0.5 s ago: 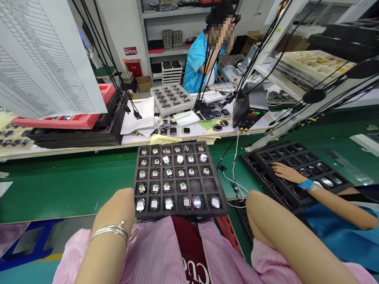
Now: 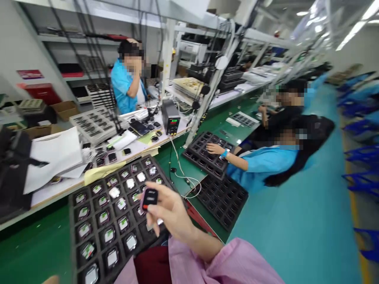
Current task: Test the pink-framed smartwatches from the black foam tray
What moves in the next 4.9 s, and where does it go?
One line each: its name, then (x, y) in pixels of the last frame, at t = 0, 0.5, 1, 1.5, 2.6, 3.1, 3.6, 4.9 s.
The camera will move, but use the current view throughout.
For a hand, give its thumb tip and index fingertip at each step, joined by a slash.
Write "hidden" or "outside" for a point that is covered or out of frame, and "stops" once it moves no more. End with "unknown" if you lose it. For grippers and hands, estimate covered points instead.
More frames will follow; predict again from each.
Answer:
pink-framed smartwatch: hidden (95, 233) (119, 230) (116, 231) (121, 229) (142, 206) (154, 199) (155, 199)
pink-framed smartwatch: (150, 199) (152, 202) (147, 203) (142, 206) (143, 213) (164, 183) (167, 188) hidden
pink-framed smartwatch: (158, 215) (158, 215) (158, 215) (158, 215) (158, 215) (158, 215) (158, 215) (146, 208)
pink-framed smartwatch: (172, 203) (172, 203) (172, 203) (172, 203) (172, 203) (172, 203) (172, 203) (170, 194)
right hand: (151, 209)/(148, 183) (151, 209)/(149, 187) (146, 200)/(143, 190) (144, 213)/(140, 189) (146, 220)/(141, 196) (160, 189)/(159, 181) (172, 190)/(165, 185) (172, 202)/(165, 185)

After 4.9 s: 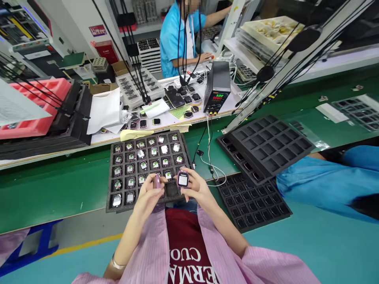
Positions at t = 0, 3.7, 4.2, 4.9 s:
pink-framed smartwatch: (157, 182) (122, 213) (171, 200) (168, 201)
pink-framed smartwatch: (183, 180) (197, 192) (196, 188) (197, 192)
left hand: (163, 187)/(160, 177) (141, 216)/(134, 181) (177, 201)/(174, 175) (179, 207)/(171, 177)
right hand: (182, 189)/(182, 169) (200, 200)/(195, 174) (196, 187)/(193, 174) (201, 193)/(194, 177)

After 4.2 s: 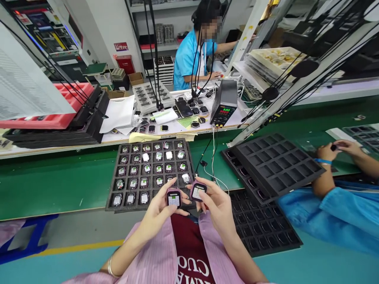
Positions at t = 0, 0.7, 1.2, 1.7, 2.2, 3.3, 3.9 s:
pink-framed smartwatch: (198, 192) (198, 195) (197, 199) (195, 197) (187, 194) (177, 190) hidden
pink-framed smartwatch: (144, 198) (144, 198) (144, 198) (144, 198) (144, 198) (129, 186) (106, 188)
pink-framed smartwatch: (160, 197) (160, 197) (160, 197) (160, 197) (160, 197) (156, 188) (151, 186)
left hand: (179, 200)/(178, 177) (181, 207)/(175, 178) (178, 200)/(177, 181) (181, 208)/(176, 180) (180, 202)/(181, 190) (143, 190)/(143, 185) (128, 196)/(134, 179)
right hand: (198, 190)/(196, 178) (203, 197)/(197, 180) (200, 206)/(196, 183) (192, 206)/(191, 182) (190, 199)/(186, 185) (153, 194)/(156, 181) (151, 182)/(151, 177)

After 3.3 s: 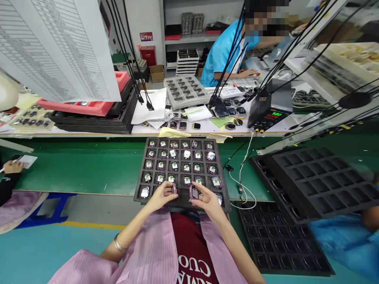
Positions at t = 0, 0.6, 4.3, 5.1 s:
pink-framed smartwatch: (174, 189) (177, 195) (174, 196) (188, 195)
pink-framed smartwatch: (194, 192) (202, 193) (219, 192) (215, 189)
left hand: (178, 192)/(176, 186) (177, 201)/(179, 182) (176, 198)/(164, 175) (192, 197)/(193, 176)
right hand: (191, 199)/(192, 184) (201, 189)/(199, 183) (218, 196)/(214, 176) (217, 185)/(213, 175)

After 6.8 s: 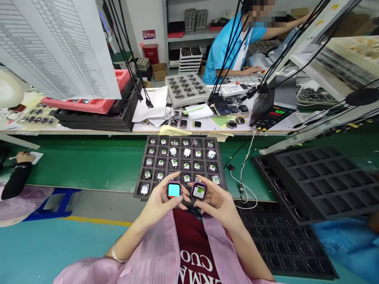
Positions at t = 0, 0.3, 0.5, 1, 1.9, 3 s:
pink-framed smartwatch: (200, 190) (187, 190) (184, 191) hidden hidden hidden
pink-framed smartwatch: (144, 189) (144, 189) (144, 189) (142, 184) (138, 177) (150, 178)
pink-framed smartwatch: (158, 190) (158, 190) (158, 190) (158, 190) (167, 181) (184, 185)
left hand: (183, 197)/(180, 171) (177, 192)/(172, 171) (178, 194)/(179, 182) (154, 189)/(153, 182) (142, 179)/(146, 173) (157, 178)/(160, 172)
right hand: (197, 201)/(197, 175) (185, 195)/(183, 183) (185, 198)/(183, 186) (173, 183)/(172, 183) (161, 184)/(164, 175) (186, 179)/(180, 173)

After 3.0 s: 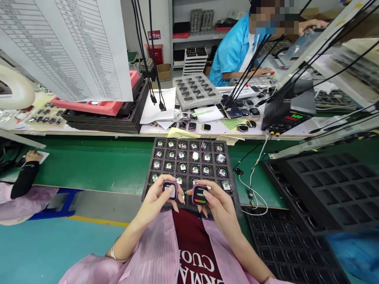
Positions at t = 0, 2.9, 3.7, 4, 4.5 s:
pink-framed smartwatch: (170, 190) hidden (175, 203) (176, 198) (177, 194)
pink-framed smartwatch: (200, 195) (210, 188) (207, 190) (207, 190) (210, 191)
right hand: (205, 189)/(197, 183) (213, 197)/(210, 171) (209, 197)/(207, 172) (209, 194)/(206, 173) (214, 188)/(207, 174)

